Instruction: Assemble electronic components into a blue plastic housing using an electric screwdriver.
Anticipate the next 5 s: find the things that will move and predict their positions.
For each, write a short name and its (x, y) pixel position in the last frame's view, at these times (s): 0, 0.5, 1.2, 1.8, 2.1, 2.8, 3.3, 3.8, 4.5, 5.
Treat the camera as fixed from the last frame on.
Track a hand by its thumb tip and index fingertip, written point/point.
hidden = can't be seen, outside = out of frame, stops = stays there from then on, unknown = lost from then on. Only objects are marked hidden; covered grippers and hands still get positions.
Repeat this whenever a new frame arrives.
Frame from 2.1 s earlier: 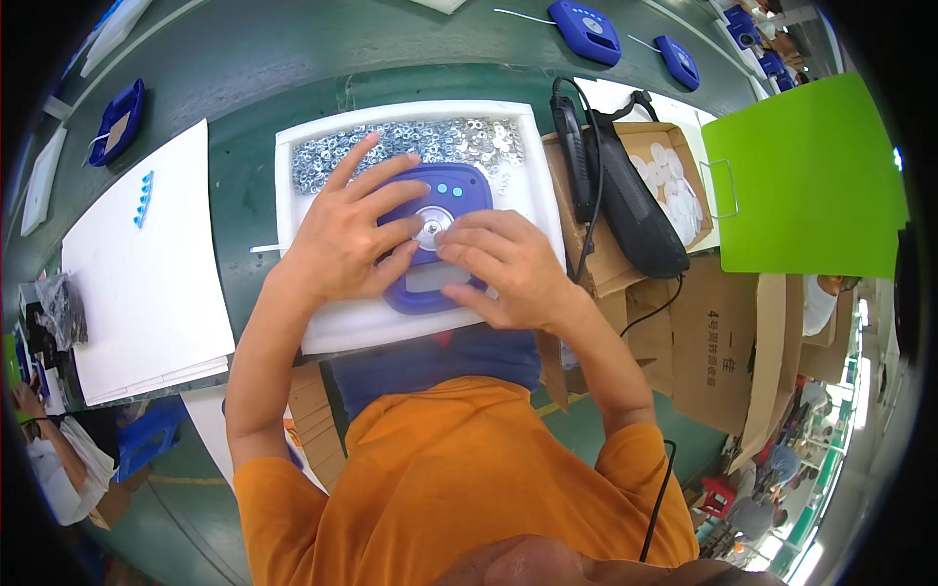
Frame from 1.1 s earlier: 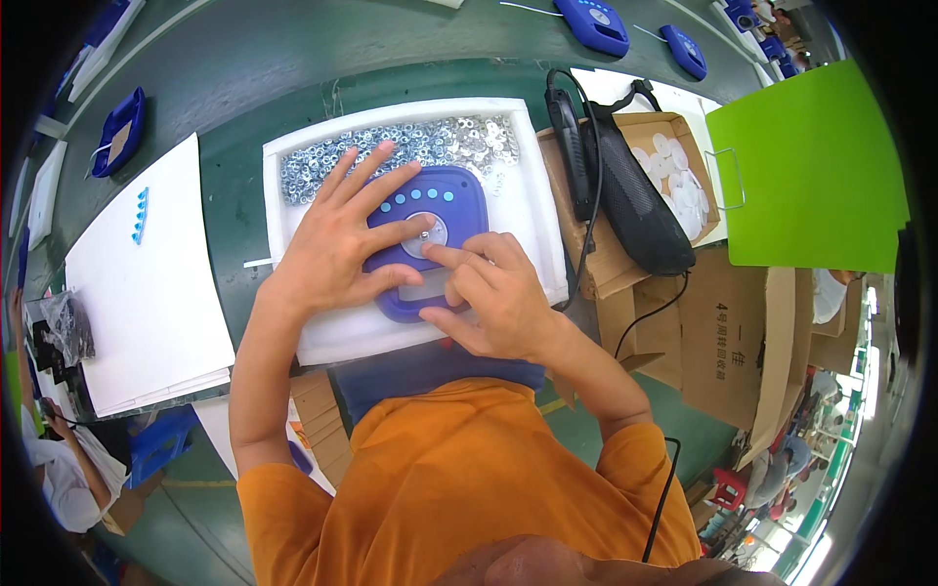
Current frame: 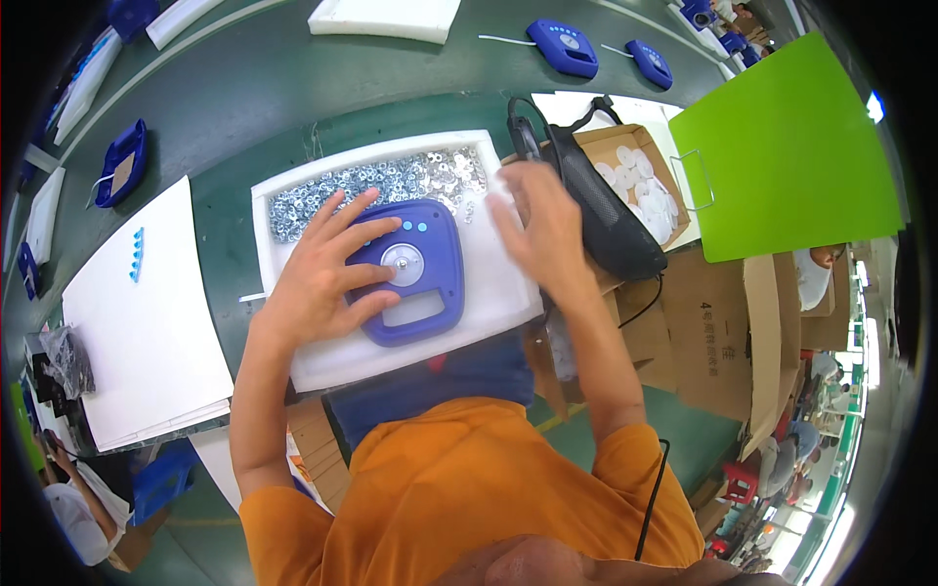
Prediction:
blue plastic housing: (407, 271) (397, 292) (385, 291) (382, 290) (383, 290) (397, 286) (422, 286) (402, 260) (349, 41) (349, 41)
blue plastic housing: (122, 164) (122, 164) (122, 164) (122, 164) (122, 164) (122, 164) (122, 164) (122, 164) (170, 129) (185, 124)
black electric screwdriver: (526, 142) (617, 134) (486, 222) (438, 202) (443, 201) (577, 128) (521, 156) (533, 177) stops
translucent plastic disc: (402, 264) (416, 264) (413, 262) (411, 263) (411, 262) (408, 263) (407, 260) (381, 240) (349, 29) (349, 29)
left hand: (390, 299)/(386, 277) (399, 288)/(400, 277) (369, 281)/(399, 275) (374, 278)/(399, 273) (372, 278)/(397, 273) (361, 278)/(394, 272) (362, 296)/(385, 286) (363, 330)/(362, 309) (220, 138)/(203, 120) (184, 140)/(183, 133)
right hand: (491, 204)/(502, 176) (587, 147)/(610, 135) (419, 222)/(453, 182) (380, 228)/(405, 192) (379, 222)/(406, 189) (566, 105)/(566, 101) (513, 178)/(534, 166) (473, 214)/(476, 210) (446, 226)/(448, 223) (442, 229)/(442, 227)

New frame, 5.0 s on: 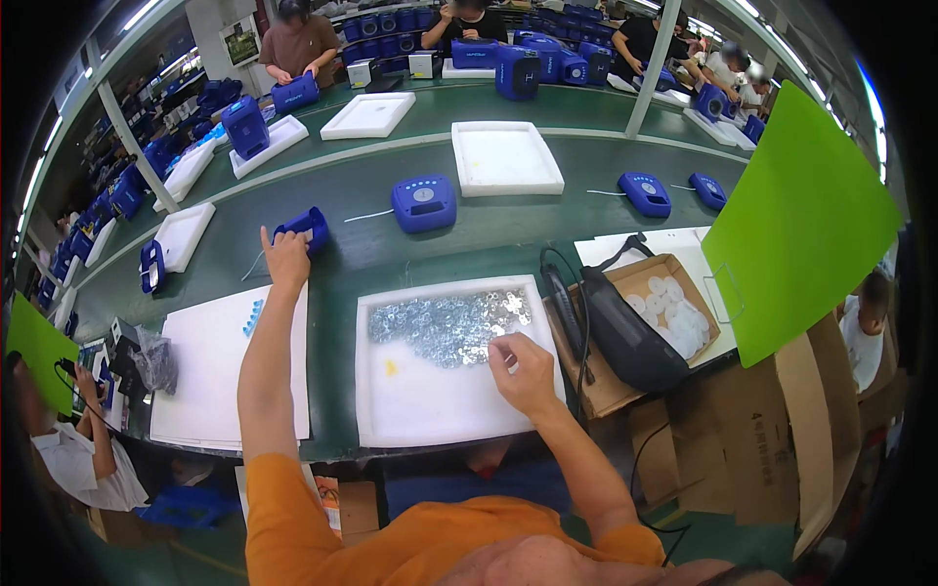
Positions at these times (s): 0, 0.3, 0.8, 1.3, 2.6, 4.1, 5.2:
blue plastic housing: (303, 234) (325, 247) (407, 367) (451, 362) (460, 374) stops
left hand: (302, 247)/(302, 241) (295, 231)/(299, 234) (398, 324)/(404, 335) (365, 336)/(382, 353) (394, 328)/(396, 328) (430, 336)/(433, 331) (433, 340)/(435, 338)
right hand: (491, 348)/(492, 346) (492, 346)/(495, 341) (466, 359)/(466, 324) (503, 341)/(509, 341) (638, 276)/(643, 273) (517, 346)/(513, 337) (533, 321)/(539, 319)

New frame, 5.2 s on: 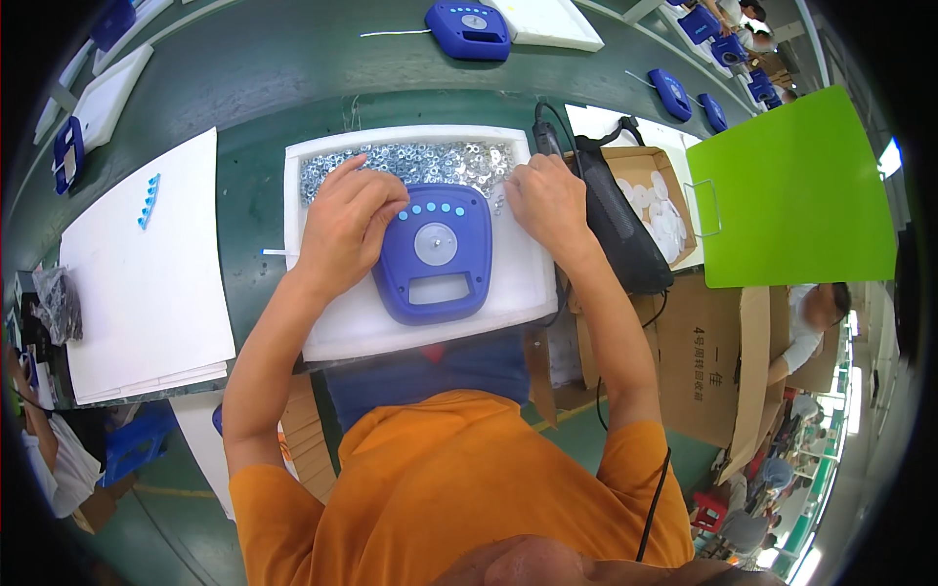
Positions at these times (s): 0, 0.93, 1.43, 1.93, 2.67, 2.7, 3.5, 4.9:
black electric screwdriver: (550, 149) (550, 149) (550, 149) (550, 149) (550, 149) (550, 149) (550, 149) (664, 188)
left hand: (394, 202)/(399, 199) (421, 242)/(426, 234) (420, 254)/(429, 247) (389, 253)/(421, 238) (385, 255)/(418, 244) (384, 255)/(417, 243) (389, 249)/(421, 241) (388, 244)/(411, 245)
right hand: (511, 185)/(518, 183) (456, 255)/(457, 244) (482, 256)/(489, 249) (455, 297)/(460, 268) (435, 312)/(449, 277) (435, 312)/(450, 278) (435, 310)/(446, 279) (670, 170)/(665, 156)

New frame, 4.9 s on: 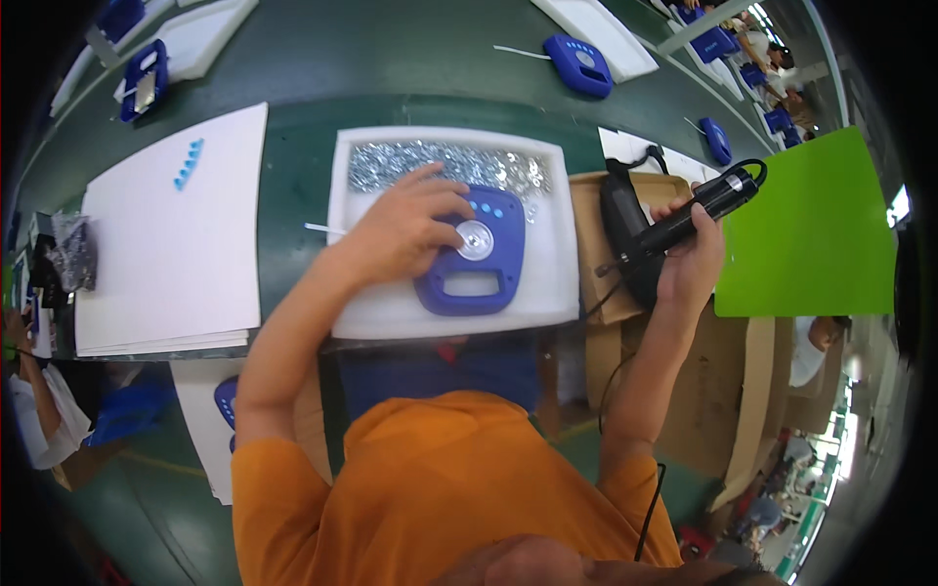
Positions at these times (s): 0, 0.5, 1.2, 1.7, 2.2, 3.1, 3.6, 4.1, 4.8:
blue plastic housing: (472, 251) (477, 254) (469, 252) (476, 252) (485, 254) (520, 232) (492, 25) stops
blue plastic housing: (144, 81) (144, 81) (144, 81) (144, 81) (144, 81) (144, 81) (144, 81) (196, 41) (264, 56)
black electric screwdriver: (689, 218) (608, 220) (557, 193) (559, 184) (631, 184) (599, 191) stops
translucent plastic disc: (473, 240) (480, 245) (474, 243) (479, 242) (485, 244) (519, 220) (495, 16) stops
left hand: (430, 241)/(453, 244) (440, 245)/(463, 249) (447, 247)/(463, 250) (440, 246)/(461, 247) (432, 245)/(455, 248) (439, 312)/(433, 284) (410, 53)/(397, 25) (216, 98)/(203, 80) (225, 62)/(226, 70)
right hand: (695, 203)/(692, 189) (547, 206)/(577, 186) (487, 192)/(513, 189) (490, 199)/(507, 157) (614, 169)/(622, 167) (560, 213)/(562, 211) (532, 221)/(536, 219) (524, 228)/(527, 227) (512, 220)/(517, 210)

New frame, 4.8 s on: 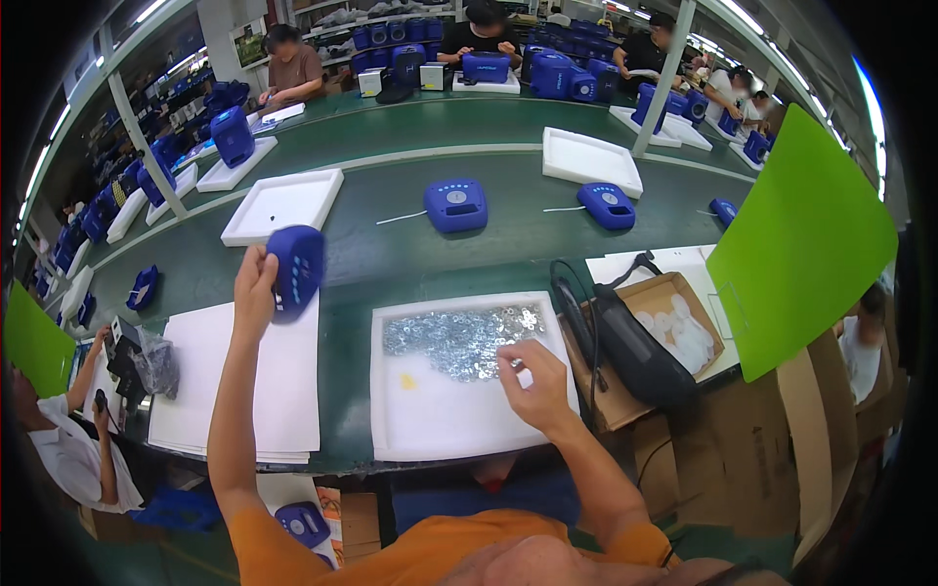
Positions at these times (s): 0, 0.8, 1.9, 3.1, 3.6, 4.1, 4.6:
blue plastic housing: (295, 272) (466, 372) (470, 390) stops
left hand: (270, 255)/(272, 261) (379, 341)/(406, 367) (391, 349)/(399, 353) (444, 348)/(445, 346) (444, 349)/(445, 346) unknown
right hand: (501, 360)/(502, 351) (514, 362)/(521, 359) (550, 368)/(554, 367) (491, 373)/(498, 367) (512, 346)/(516, 340) (539, 337)/(543, 333) (520, 353)/(524, 351)

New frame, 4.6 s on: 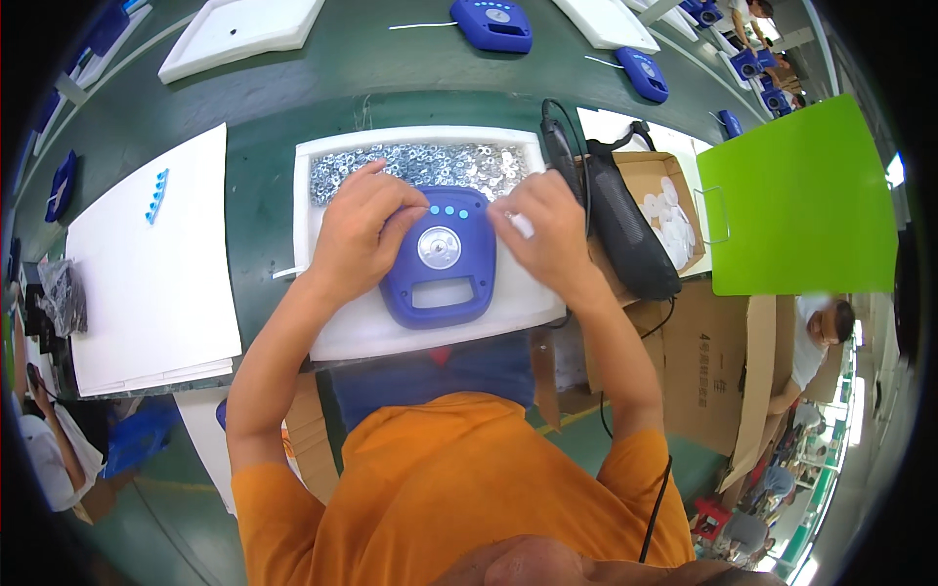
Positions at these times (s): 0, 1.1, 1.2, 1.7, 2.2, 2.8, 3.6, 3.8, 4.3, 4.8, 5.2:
black electric screwdriver: (560, 157) (560, 157) (560, 157) (560, 157) (560, 157) (560, 157) (560, 157) (560, 157) (560, 157) (564, 162) (676, 232)
left hand: (409, 206)/(414, 202) (425, 253)/(431, 250) (423, 255)/(429, 252) (392, 253)/(424, 241) (392, 265)/(415, 260) (390, 265)/(411, 261) (387, 267)/(415, 263) (386, 267)/(415, 262) (386, 268)/(413, 264) (389, 256)/(416, 257) (387, 257)/(414, 258)
right hand: (497, 208)/(503, 206) (482, 260)/(490, 253) (482, 261)/(491, 254) (442, 308)/(445, 279) (437, 305)/(451, 266) (431, 321)/(445, 283) (433, 320)/(446, 282) (434, 319)/(447, 281) (443, 302)/(450, 269) (550, 175)/(575, 160) (689, 206)/(682, 192)

